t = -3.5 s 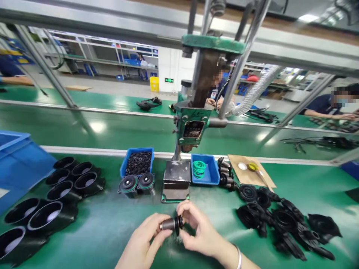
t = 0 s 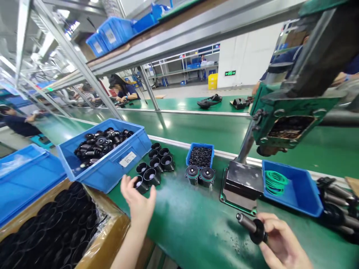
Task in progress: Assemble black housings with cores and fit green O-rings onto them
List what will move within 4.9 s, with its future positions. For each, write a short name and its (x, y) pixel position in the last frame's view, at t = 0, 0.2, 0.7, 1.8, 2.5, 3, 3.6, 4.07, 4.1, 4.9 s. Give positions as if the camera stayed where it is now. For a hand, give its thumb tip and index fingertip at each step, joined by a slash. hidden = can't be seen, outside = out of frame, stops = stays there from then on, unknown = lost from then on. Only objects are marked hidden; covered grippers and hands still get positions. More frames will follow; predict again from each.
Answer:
black flanged rotor core: (252, 227) (249, 225) (250, 223) (257, 254) (257, 252) (246, 239) (238, 230) stops
black cylindrical housing: (140, 185) (138, 183) (202, 219) (209, 225) (224, 238) (231, 231) (235, 231) stops
left hand: (154, 186)/(139, 177) (144, 183)/(128, 177) (198, 233)/(204, 198) (208, 212)/(209, 212) (218, 229)/(221, 217) (241, 248)/(241, 220) (239, 244)/(236, 217) (238, 245)/(236, 217) (238, 244)/(235, 217) (238, 242)/(234, 215)
right hand: (261, 236)/(266, 234) (258, 235)/(262, 232) (259, 232)/(265, 228) outside/(273, 257) (256, 268)/(255, 252) (217, 230)/(216, 199) (301, 250)/(268, 247) (306, 235)/(292, 245) (306, 231)/(295, 239) (278, 175)/(282, 177)

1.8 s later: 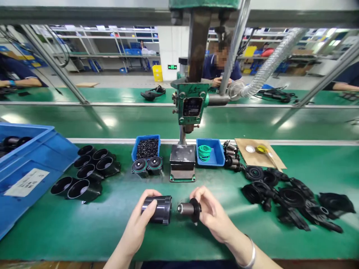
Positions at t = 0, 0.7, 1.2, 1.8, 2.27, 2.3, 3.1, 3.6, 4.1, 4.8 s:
black flanged rotor core: (190, 209) (189, 207) (186, 203) (184, 200) stops
black cylindrical housing: (157, 209) (170, 212) (180, 204) (183, 202) stops
green O-ring: hidden hidden hidden hidden hidden hidden (204, 150) (185, 185) (182, 196) (183, 201)
left hand: (154, 198)/(158, 198) (163, 208)/(167, 197) (188, 212)/(186, 191) (186, 210)/(182, 191) (186, 211)/(182, 191) (186, 211)/(181, 191) (186, 209)/(181, 190) (186, 212)/(178, 184) (173, 200)/(178, 202) (171, 204)/(178, 207)
right hand: (200, 215)/(201, 205) (190, 220)/(187, 209) (161, 209)/(159, 184) (213, 191)/(199, 200) (216, 181)/(211, 191) (216, 178)/(213, 186) (205, 148)/(208, 149) (196, 187)/(196, 187) (190, 211)/(190, 204) (191, 211)/(188, 210)

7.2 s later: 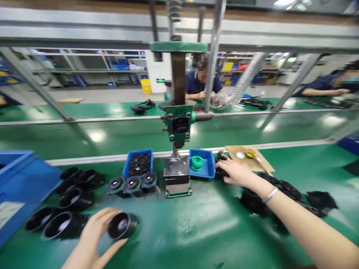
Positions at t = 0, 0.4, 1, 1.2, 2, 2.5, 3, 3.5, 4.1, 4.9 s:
black flanged rotor core: hidden (231, 164) (190, 216) (184, 215) (199, 204) (211, 185) (208, 189) (184, 214) stops
left hand: (125, 235)/(120, 213) (144, 237)/(138, 214) (192, 226)/(194, 219) (182, 221)/(186, 218) (174, 208)/(176, 213) (146, 164)/(144, 162) (148, 158)/(144, 157) (172, 212)/(168, 209) (173, 214)/(173, 208) (165, 239)/(151, 206)
right hand: (226, 176)/(216, 169) (227, 165)/(228, 157) (194, 219)/(190, 211) (193, 222)/(188, 209) (208, 210)/(204, 200) (216, 189)/(215, 183) (213, 190)/(214, 186) (192, 224)/(196, 211) (192, 227)/(190, 219) (189, 225)/(192, 211)

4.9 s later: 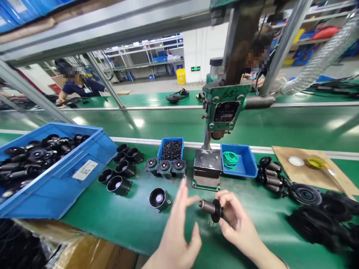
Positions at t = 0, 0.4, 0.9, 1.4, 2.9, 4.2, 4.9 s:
black cylindrical housing: (160, 200) (165, 205) (172, 211) (187, 221) (206, 214) (203, 212) (205, 210)
black flanged rotor core: (211, 208) (214, 204) (209, 218) (204, 222) (208, 213) (204, 210) (206, 209)
left hand: (191, 223)/(182, 189) (170, 205)/(162, 183) (168, 202)/(171, 201) (183, 214)/(185, 208) (209, 228)/(207, 203) (203, 219)/(200, 196) (204, 219)/(202, 197)
right hand: (217, 220)/(223, 209) (219, 210)/(224, 203) (217, 225)/(218, 214) (201, 235)/(204, 219) (245, 206)/(229, 204) (231, 159)/(233, 159) (235, 156)/(238, 158)

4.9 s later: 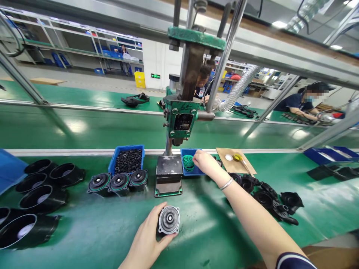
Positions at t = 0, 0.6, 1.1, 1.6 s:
green O-ring: (191, 161) (170, 215) (170, 216) (170, 224)
left hand: (168, 230)/(165, 207) (159, 224)/(165, 222) (159, 221)/(163, 222) (158, 227)/(163, 232)
right hand: (192, 160)/(194, 161) (178, 223)/(175, 219) (177, 240)/(177, 223) (177, 237)/(175, 232)

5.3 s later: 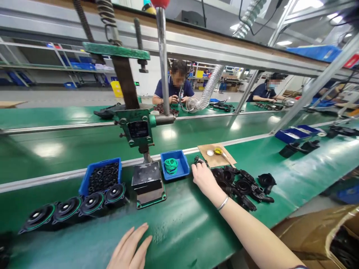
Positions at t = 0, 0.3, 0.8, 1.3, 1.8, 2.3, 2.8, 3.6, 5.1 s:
black flanged rotor core: hidden (196, 168) (163, 216) (148, 227) (155, 226) (158, 220) (159, 212) stops
small black washer: hidden hidden hidden hidden hidden hidden (125, 199) (148, 212) (151, 214)
right hand: (197, 171)/(194, 172) (197, 171)/(196, 167) (159, 220)/(157, 208) (156, 233)/(153, 219) (163, 231)/(163, 219) (164, 228)/(165, 216) (163, 220)/(167, 208) (169, 221)/(167, 212) (169, 222)/(169, 211)

